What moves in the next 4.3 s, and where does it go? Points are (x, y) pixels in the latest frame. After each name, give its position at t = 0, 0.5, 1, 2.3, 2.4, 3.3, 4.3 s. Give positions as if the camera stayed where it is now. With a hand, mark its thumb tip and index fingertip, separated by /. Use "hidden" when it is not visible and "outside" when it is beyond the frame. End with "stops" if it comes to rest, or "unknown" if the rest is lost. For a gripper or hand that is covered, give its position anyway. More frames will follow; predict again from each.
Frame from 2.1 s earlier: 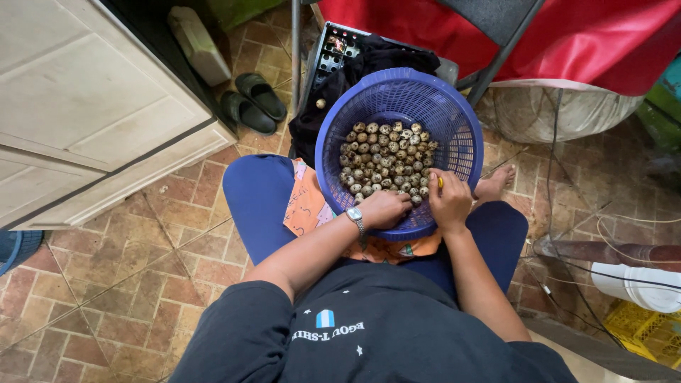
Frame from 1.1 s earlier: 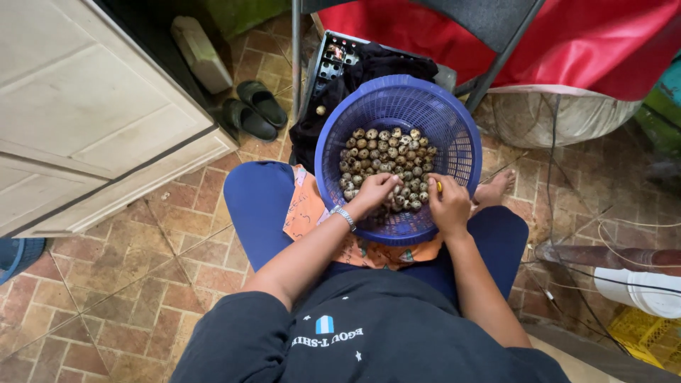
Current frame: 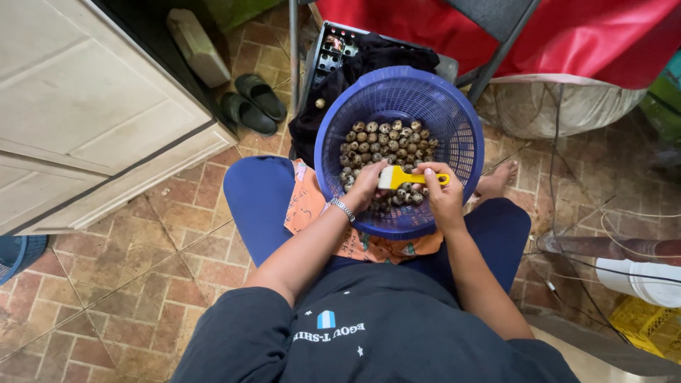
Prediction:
small yellow brush with white bristles: (409, 178) (407, 179) (413, 170) (401, 184) (406, 178) (433, 167) (410, 181)
right hand: (428, 168)/(421, 165) (425, 168)/(418, 166) (436, 162)/(426, 162) (413, 174)/(406, 171) (418, 172)/(411, 169) (455, 161)/(447, 157) (426, 171)/(423, 165)

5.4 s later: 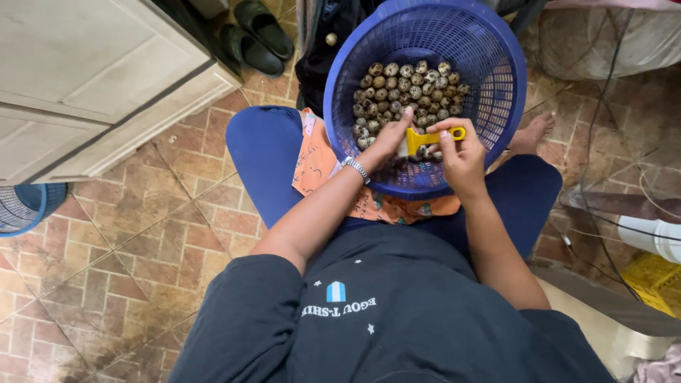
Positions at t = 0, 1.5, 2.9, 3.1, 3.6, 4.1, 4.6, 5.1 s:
small yellow brush with white bristles: (428, 138) (491, 118) (455, 128) (454, 126) (465, 118) (459, 121) (457, 119) (470, 115)
speckled quail egg: hidden (412, 130) (422, 120) (422, 118) (419, 116) stops
left hand: (414, 111)/(421, 138) (420, 140)/(424, 129) (418, 114)/(425, 120) (419, 113)/(427, 118) (421, 113)/(419, 112) (413, 107)/(420, 109) (415, 104)/(422, 107) (414, 103)/(426, 105)
right hand: (446, 129)/(440, 127) (518, 112)/(519, 104) (484, 115)/(479, 109) (480, 113)/(475, 108) (497, 110)/(492, 109) (487, 115)/(483, 112) (487, 110)/(483, 109) (496, 109)/(492, 107)

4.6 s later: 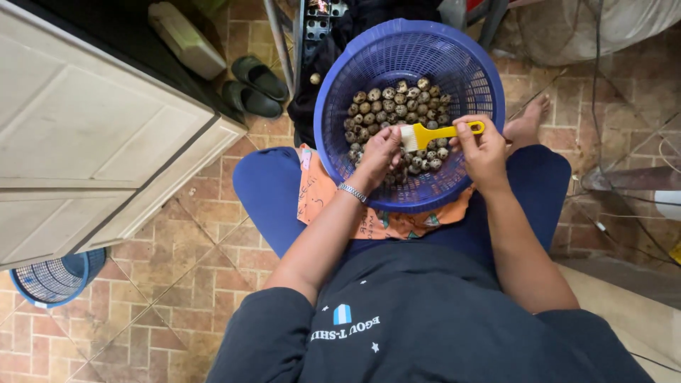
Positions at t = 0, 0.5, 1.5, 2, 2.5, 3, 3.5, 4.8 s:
small yellow brush with white bristles: (436, 134) (447, 129) (432, 141) (429, 139) (445, 128) (440, 133) (446, 129) (462, 140)
left hand: (397, 127)/(406, 127) (396, 126)/(409, 125) (389, 126)/(400, 129) (390, 126)/(401, 128) (395, 127)/(407, 127) (404, 133)/(407, 129) (406, 135)/(408, 131) (415, 174)/(414, 159)
right hand: (462, 121)/(459, 121) (470, 119)/(466, 118) (452, 128)/(447, 129) (451, 126)/(446, 127) (472, 116)/(467, 117) (466, 119)/(461, 120) (469, 118)/(465, 118) (464, 138)/(463, 136)

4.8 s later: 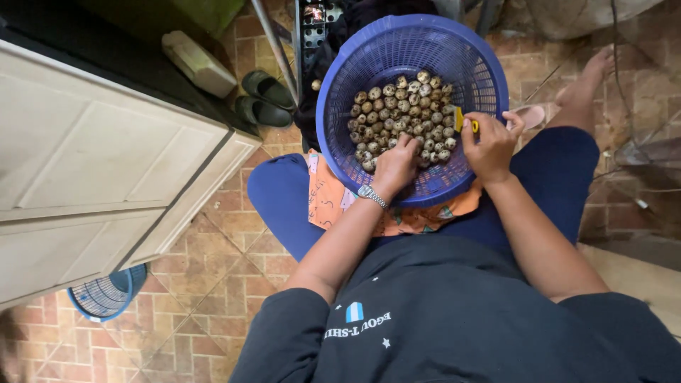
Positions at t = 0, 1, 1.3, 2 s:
left hand: (421, 162)/(419, 147) (421, 167)/(416, 157) (430, 152)/(421, 150) (420, 144)/(420, 142)

